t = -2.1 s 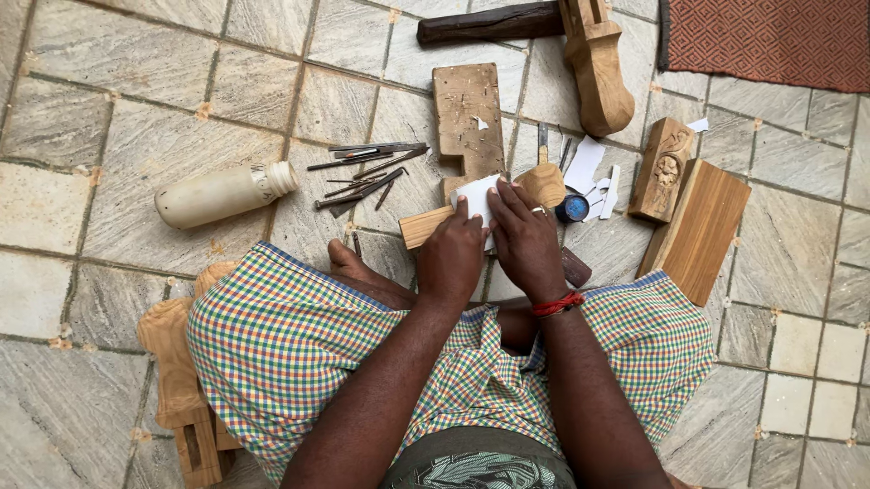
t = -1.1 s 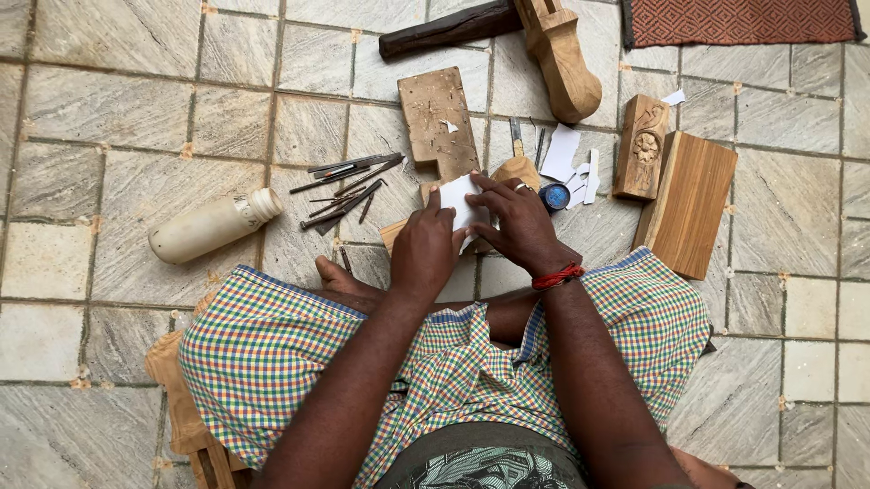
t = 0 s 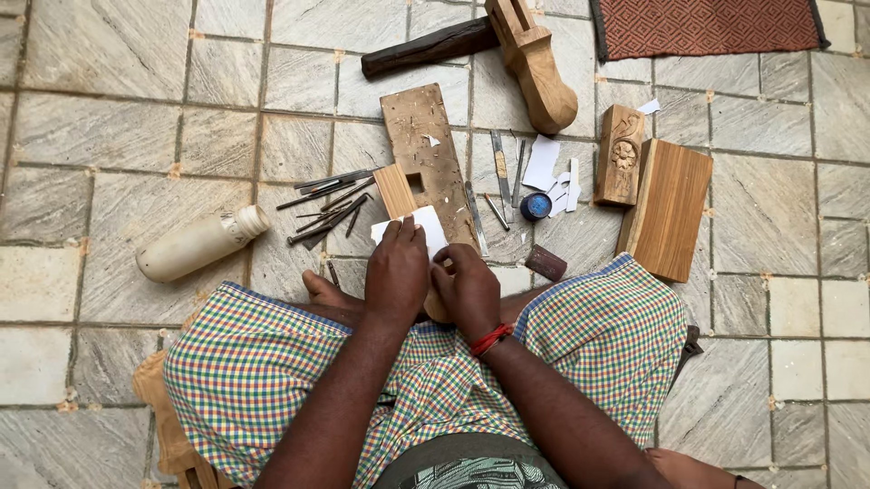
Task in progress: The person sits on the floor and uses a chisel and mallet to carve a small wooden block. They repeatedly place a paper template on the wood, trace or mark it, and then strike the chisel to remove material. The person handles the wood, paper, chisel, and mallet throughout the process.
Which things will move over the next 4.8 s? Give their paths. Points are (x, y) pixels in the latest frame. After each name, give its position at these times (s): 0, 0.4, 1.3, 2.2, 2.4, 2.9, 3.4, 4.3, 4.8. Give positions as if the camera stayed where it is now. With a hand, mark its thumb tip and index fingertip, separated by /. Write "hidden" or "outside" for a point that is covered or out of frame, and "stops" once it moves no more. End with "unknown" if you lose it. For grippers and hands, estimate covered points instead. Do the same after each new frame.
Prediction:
dark brown sandpaper piece: (546, 264) (546, 264) (543, 264) (441, 183) (444, 189) (442, 188) (439, 187) (464, 203) (443, 188)
left hand: (422, 251)/(418, 229) (419, 256)/(424, 219) (425, 251)/(423, 220) (431, 250)/(423, 217) (438, 257)/(422, 217) (446, 255)/(421, 216) (448, 253)/(423, 218) (443, 251)/(427, 218) (436, 245)/(423, 227)
right hand: (432, 266)/(441, 257) (441, 261)/(449, 259) (552, 274)/(555, 256) (446, 195)/(455, 179) (448, 207)/(456, 196) (444, 206)/(453, 193) (440, 207)/(455, 167) (465, 220)/(467, 211) (453, 193)/(458, 171)

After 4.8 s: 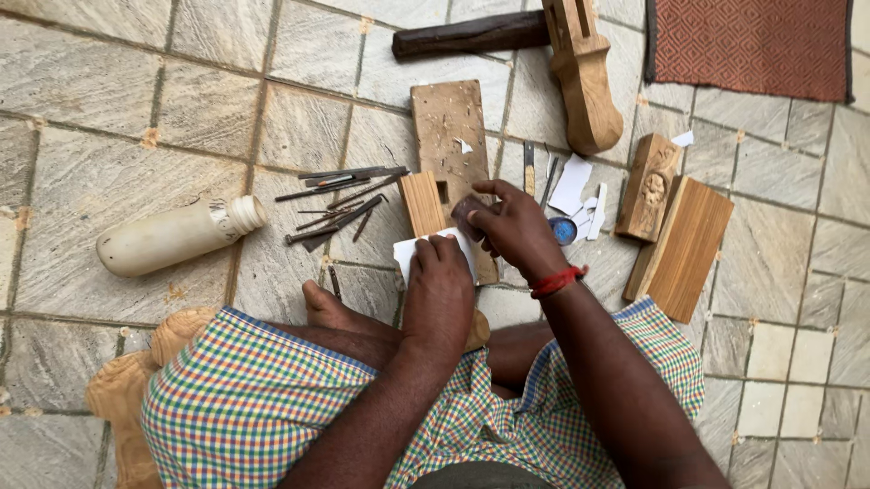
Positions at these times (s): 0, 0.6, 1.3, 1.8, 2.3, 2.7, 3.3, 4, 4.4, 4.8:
dark brown sandpaper piece: (470, 216) (463, 228) (461, 231) (461, 234) (466, 240) (467, 235) (467, 238) (473, 235) (482, 234) (489, 222)
right hand: (475, 217)/(480, 187) (455, 218)/(458, 221) (462, 253)/(445, 207) (467, 224)/(448, 212) (473, 250)/(459, 224) (481, 235)/(459, 229) (471, 232)/(456, 222) (486, 248)/(461, 213) (485, 241)/(463, 215) (499, 235)/(474, 217)

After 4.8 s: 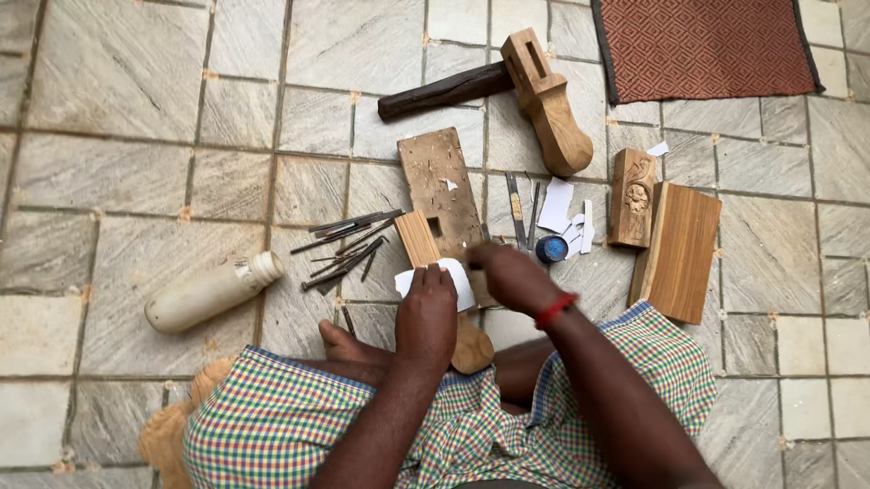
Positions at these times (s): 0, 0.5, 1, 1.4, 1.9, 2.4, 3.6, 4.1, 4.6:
dark brown sandpaper piece: (477, 257) (474, 256) (461, 278) (460, 273) (447, 259) (449, 261) (457, 272) (461, 260) (445, 257)
right hand: (488, 267)/(463, 254) (481, 260)/(476, 246) (467, 273)/(457, 263) (470, 272)/(462, 267) (453, 252)/(451, 247) (462, 263)/(452, 261) (472, 265)/(454, 261) (480, 268)/(461, 254) (449, 256)/(454, 253)

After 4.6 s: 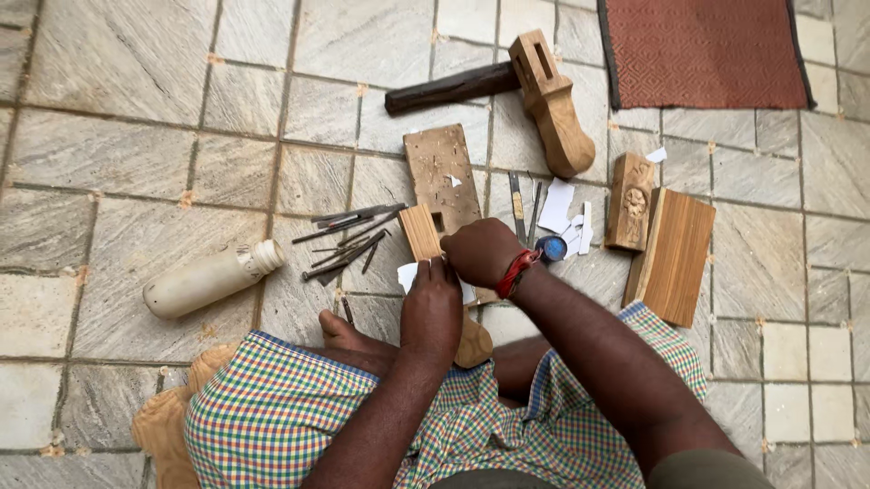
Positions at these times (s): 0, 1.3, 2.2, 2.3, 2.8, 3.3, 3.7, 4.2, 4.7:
white paper template: (436, 281) (449, 283) (449, 297) (453, 307) (463, 323) (462, 334) (459, 333) (459, 323) (466, 325)
dark brown sandpaper piece: (453, 254) (497, 286) (531, 285) (535, 289) (493, 292) (487, 288) (484, 286) (529, 298) (498, 297)
left hand: (441, 292)/(441, 272) (450, 282)/(440, 271) (458, 293)/(419, 254) (466, 308)/(426, 259) (476, 323)/(432, 272) (473, 310)/(427, 272) (468, 307)/(427, 268) (464, 301)/(421, 260) (473, 308)/(430, 266)
right hand: (457, 254)/(461, 251) (493, 299)/(492, 285) (536, 300)/(539, 272) (538, 296)/(535, 274) (489, 290)/(489, 285) (478, 285)/(480, 285) (478, 283)/(479, 281) (533, 286)/(518, 279) (485, 298)/(483, 286)

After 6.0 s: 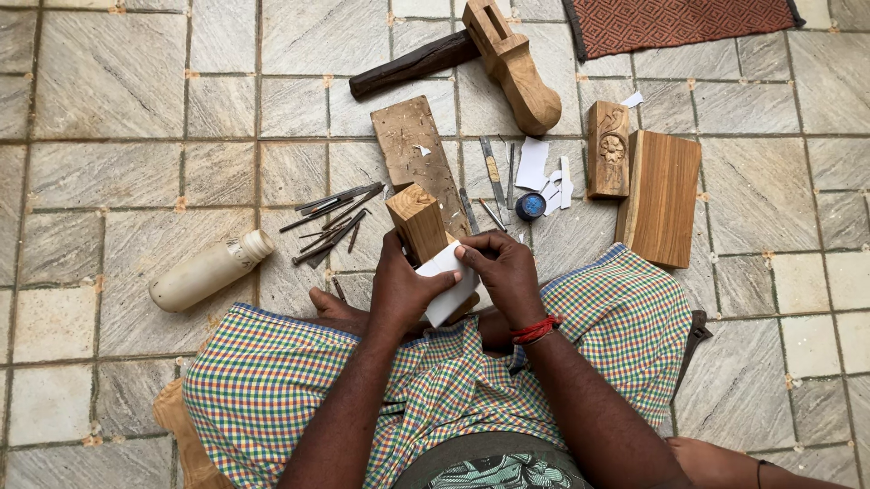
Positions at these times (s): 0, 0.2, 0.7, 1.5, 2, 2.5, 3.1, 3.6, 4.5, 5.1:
dark brown sandpaper piece: (477, 250) (478, 251) (482, 251) (485, 253) (488, 256) (491, 255) (484, 256) (483, 254) (466, 245) (457, 240)
left hand: (459, 274)/(407, 232) (453, 272)/(403, 232) (455, 268)/(407, 234) (443, 252)/(409, 232) (438, 252)/(405, 235) (440, 253)/(405, 238) (441, 253)/(406, 234) (440, 250)/(404, 233) (453, 257)/(410, 232) (450, 260)/(409, 228)
right hand: (460, 249)/(461, 244) (462, 253)/(457, 244) (466, 253)/(462, 243) (469, 253)/(464, 242) (469, 260)/(470, 237) (471, 258)/(471, 234) (467, 257)/(459, 245) (467, 252)/(462, 246) (455, 230)/(462, 211) (445, 222)/(451, 211)

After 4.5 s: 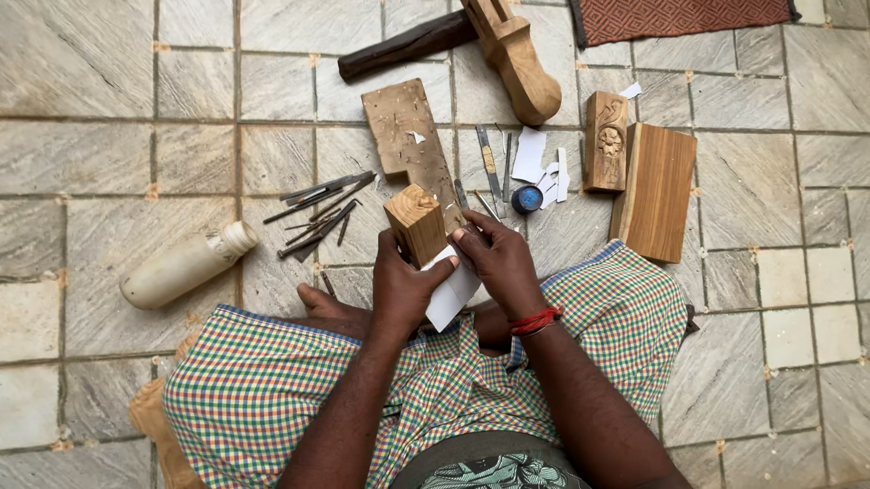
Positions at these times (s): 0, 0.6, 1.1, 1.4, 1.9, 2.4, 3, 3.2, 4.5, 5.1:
dark brown sandpaper piece: (466, 247) (457, 242) (460, 245) (447, 233) (456, 251) (456, 239) (448, 233) (444, 222) (481, 212) (476, 274)
left hand: (454, 260)/(408, 233) (450, 263)/(406, 229) (450, 271)/(408, 237) (451, 270)/(408, 230) (451, 272)/(409, 234) (450, 271)/(410, 233) (452, 271)/(406, 232) stops
right hand: (456, 232)/(461, 212) (445, 224)/(450, 211) (458, 235)/(461, 220) (443, 216)/(446, 209) (450, 228)/(452, 224) (451, 215)/(454, 213) (438, 223)/(445, 222) (436, 202)/(442, 201) (484, 188)/(484, 183) (481, 266)/(468, 255)

